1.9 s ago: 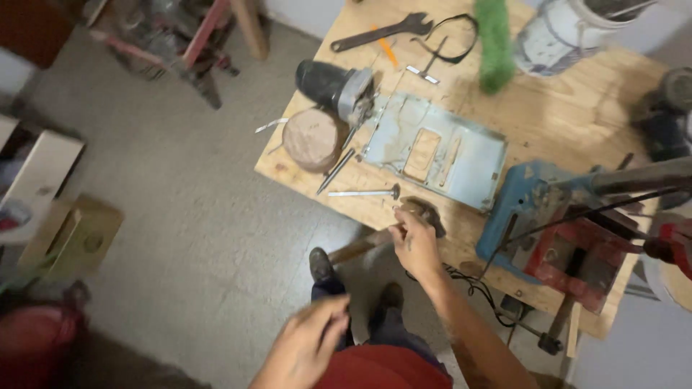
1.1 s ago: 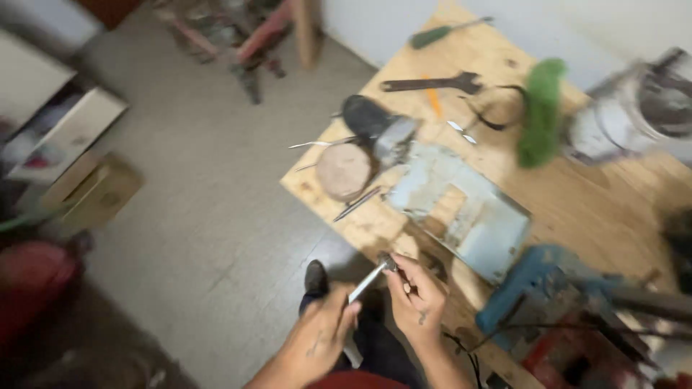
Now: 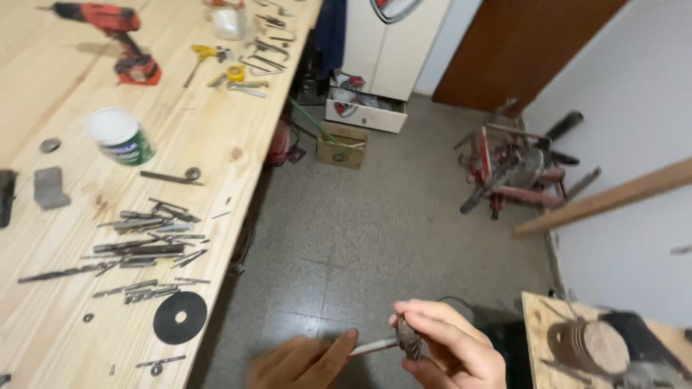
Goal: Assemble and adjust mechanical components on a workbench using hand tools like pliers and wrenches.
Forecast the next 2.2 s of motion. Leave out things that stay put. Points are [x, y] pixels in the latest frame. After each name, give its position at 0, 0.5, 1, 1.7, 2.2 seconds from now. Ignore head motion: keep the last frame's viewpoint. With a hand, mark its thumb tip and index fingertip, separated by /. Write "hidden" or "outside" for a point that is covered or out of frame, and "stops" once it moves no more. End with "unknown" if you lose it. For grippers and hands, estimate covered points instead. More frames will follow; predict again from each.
long steel bolt with bevel gear: [378, 346] [344, 291] [368, 264] [227, 315] [213, 286]
left hand: [346, 348]/[353, 334] [336, 345]/[317, 291] [354, 306]/[343, 278] [242, 329]/[259, 342] [229, 303]/[250, 325]
right hand: [404, 358]/[406, 316] [366, 298]/[361, 257] [392, 262]/[368, 230] [210, 304]/[204, 303] [187, 270]/[184, 268]

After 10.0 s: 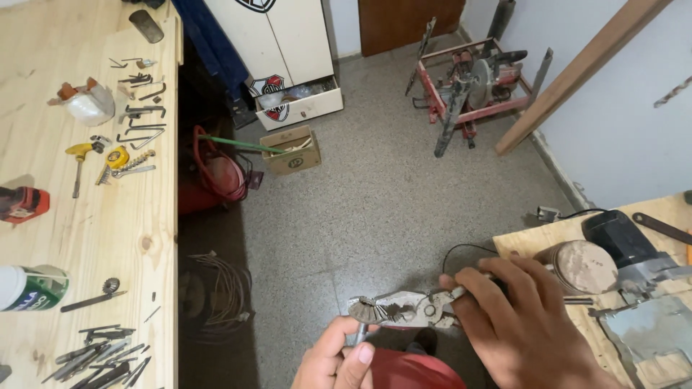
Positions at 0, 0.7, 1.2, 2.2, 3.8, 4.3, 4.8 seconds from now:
long steel bolt with bevel gear: [361, 327] [368, 331] [365, 318] [372, 334] [379, 303] [357, 312] [392, 341]
metal locking pliers: [432, 309] [431, 308] [422, 324] [413, 346] [444, 320] [419, 303] [444, 379]
left hand: [371, 346]/[378, 334] [376, 346]/[390, 343] [372, 328]/[383, 306] [374, 347]/[372, 343] [331, 320]/[343, 308] [301, 338]/[298, 331] [335, 328]/[347, 320]
right hand: [452, 301]/[464, 305] [467, 305]/[468, 304] [433, 355]/[418, 326] [417, 372]/[411, 353] [427, 335]/[422, 333] [403, 312]/[402, 326] [429, 371]/[429, 357]

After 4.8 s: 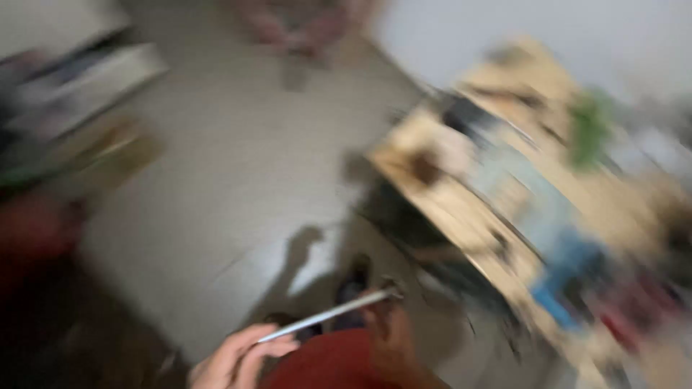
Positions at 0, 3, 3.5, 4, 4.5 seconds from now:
long steel bolt with bevel gear: [327, 314] hidden [428, 172] [397, 123] [361, 103]
metal locking pliers: [384, 313] hidden [456, 205] [422, 154] [394, 124]
dark adjustable wrench: hidden [482, 42] [411, 91] [312, 160] [305, 138]
left hand: [264, 343]/[273, 326] [497, 74]/[498, 68] unknown

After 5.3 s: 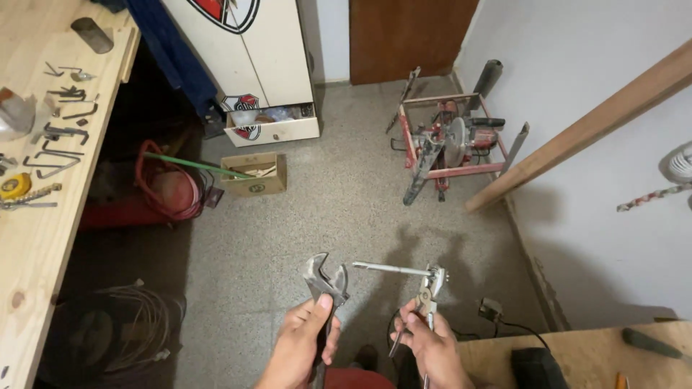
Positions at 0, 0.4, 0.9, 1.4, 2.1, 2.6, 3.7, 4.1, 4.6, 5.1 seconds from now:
long steel bolt with bevel gear: [394, 269] [400, 265] [402, 263] [397, 266] [397, 271] [420, 296] [370, 328] [354, 322] [364, 349] [325, 345]
metal locking pliers: [426, 303] [424, 297] [425, 295] [421, 294] [417, 291] [432, 300] [396, 310] [388, 311] [372, 319] [364, 326]
dark adjustable wrench: [324, 322] [343, 328] [344, 324] [340, 321] [358, 311] [368, 339] [321, 375] [294, 363] [271, 362] [248, 362]
left hand: [328, 299]/[338, 327] [346, 308]/[358, 331] [351, 307]/[360, 335] [338, 303]/[358, 327] [349, 305]/[365, 332] [359, 350]/[373, 358] outside/[331, 384] [277, 379]/[306, 377] unknown
right hand: [411, 316]/[410, 310] [410, 314]/[409, 305] [415, 315]/[411, 309] [409, 316]/[408, 310] [408, 314]/[401, 306] [414, 319]/[403, 308] [369, 332]/[371, 325] [358, 323]/[361, 320] [346, 335]/[346, 330] [337, 339]/[342, 340]

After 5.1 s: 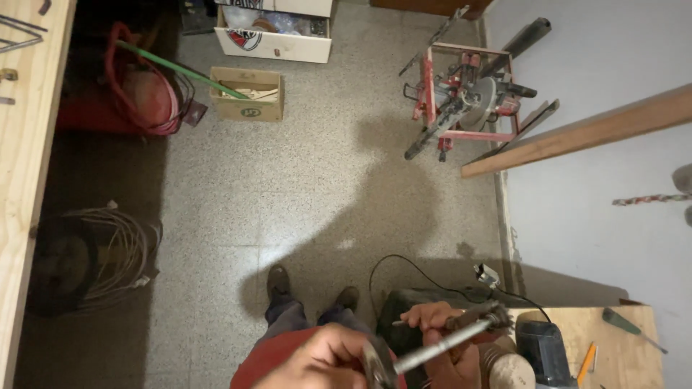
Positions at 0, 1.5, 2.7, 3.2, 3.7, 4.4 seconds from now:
long steel bolt with bevel gear: [443, 346] [381, 342] [366, 385] [367, 386] [323, 301] [241, 243]
metal locking pliers: [463, 321] [435, 339] [429, 377] [429, 374] [369, 331] [386, 272]
dark adjustable wrench: [377, 365] [289, 335] [277, 376] [279, 378] [280, 329] [189, 315]
left hand: [371, 382]/[381, 384] [315, 330]/[307, 332] [331, 380]/[297, 380] [339, 385]/[291, 383] [308, 304]/[278, 311] [173, 225]/[152, 226]
right hand: [431, 330]/[433, 329] [416, 331]/[411, 344] [409, 363]/[403, 362] [406, 366]/[401, 365] [357, 363]/[346, 325] [335, 278]/[356, 269]

